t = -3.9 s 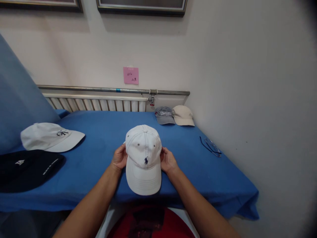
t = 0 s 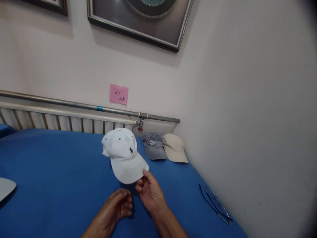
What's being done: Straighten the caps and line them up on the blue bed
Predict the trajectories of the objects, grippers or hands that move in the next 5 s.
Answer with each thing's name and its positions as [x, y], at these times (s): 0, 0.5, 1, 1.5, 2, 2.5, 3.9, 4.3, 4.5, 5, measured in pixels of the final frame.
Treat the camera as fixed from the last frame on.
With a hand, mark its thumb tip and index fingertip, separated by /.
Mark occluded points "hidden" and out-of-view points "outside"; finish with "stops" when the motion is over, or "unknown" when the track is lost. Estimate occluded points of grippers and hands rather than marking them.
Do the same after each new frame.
white cap with polo player logo: [124, 154] [133, 138] [134, 142] [131, 142] stops
white cap with CK logo: [6, 188] [6, 188] [6, 188] [6, 188] [6, 188] [6, 188] [119, 163] [115, 195] [106, 189] [107, 189]
right hand: [142, 168]/[144, 171] [139, 150]/[140, 152] [138, 154]/[139, 157] [136, 158]/[138, 159] [128, 171]/[131, 169] [124, 175]/[126, 173] [133, 173]/[130, 171] unknown

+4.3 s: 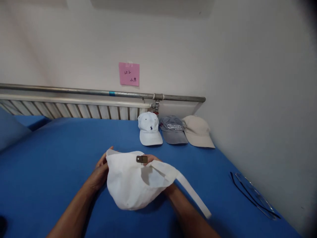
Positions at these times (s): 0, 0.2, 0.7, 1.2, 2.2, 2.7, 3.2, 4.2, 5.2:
white cap with CK logo: [136, 179] [127, 176] [128, 177] [127, 180] [125, 179] [123, 178] [125, 180] [128, 182] [127, 182]
left hand: [118, 160]/[114, 148] [112, 157]/[108, 149] [120, 175]/[120, 161] [114, 182]/[105, 186] [113, 176]/[116, 172] [113, 172]/[116, 170] [111, 170]/[112, 168] [115, 169]/[115, 171] [115, 179]/[117, 170]

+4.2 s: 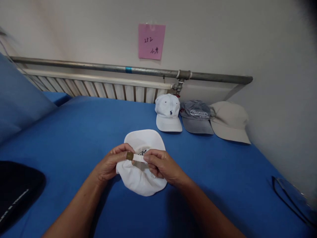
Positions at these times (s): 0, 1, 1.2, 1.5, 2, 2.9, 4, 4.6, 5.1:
left hand: [133, 153]/[132, 154] [133, 162]/[135, 154] [136, 163]/[137, 155] [134, 161]/[133, 153] [136, 165]/[134, 156] [118, 138]/[130, 151] [123, 156]/[120, 159] [133, 162]/[129, 167] [135, 169]/[129, 173]
right hand: [144, 156]/[145, 160] [146, 162]/[144, 156] [143, 164]/[143, 157] [146, 158]/[144, 153] [138, 166]/[135, 161] [144, 161]/[138, 156] [156, 160]/[143, 150] [137, 166]/[138, 165] [135, 171]/[139, 174]

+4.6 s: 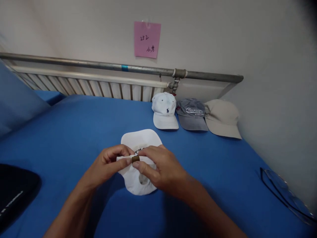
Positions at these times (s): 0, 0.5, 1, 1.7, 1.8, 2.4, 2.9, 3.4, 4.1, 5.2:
white cap with CK logo: [140, 162] [140, 163] [142, 163] [142, 164] [142, 164] [142, 165] [142, 169] [141, 169] [142, 168] [123, 190]
left hand: [131, 158]/[128, 164] [134, 165]/[128, 169] [133, 167]/[129, 168] [137, 160]/[134, 163] [135, 158]/[132, 161] [137, 166]/[134, 169] [136, 174]/[136, 173] [136, 178]/[141, 174] [138, 171]/[139, 169] unknown
right hand: [135, 162]/[136, 161] [133, 167]/[138, 170] [134, 165]/[141, 171] [140, 155]/[145, 166] [143, 152]/[146, 162] [152, 141]/[150, 149] [150, 140]/[148, 147] [156, 141]/[155, 146] [156, 190]/[157, 193] [158, 170]/[155, 152]

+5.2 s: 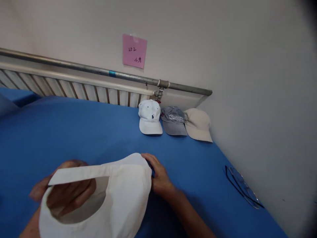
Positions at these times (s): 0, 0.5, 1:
white cap with CK logo: [104, 198] [74, 192] [123, 163]
right hand: [141, 174]/[139, 157] [144, 176]/[146, 174] [153, 159]/[154, 158]

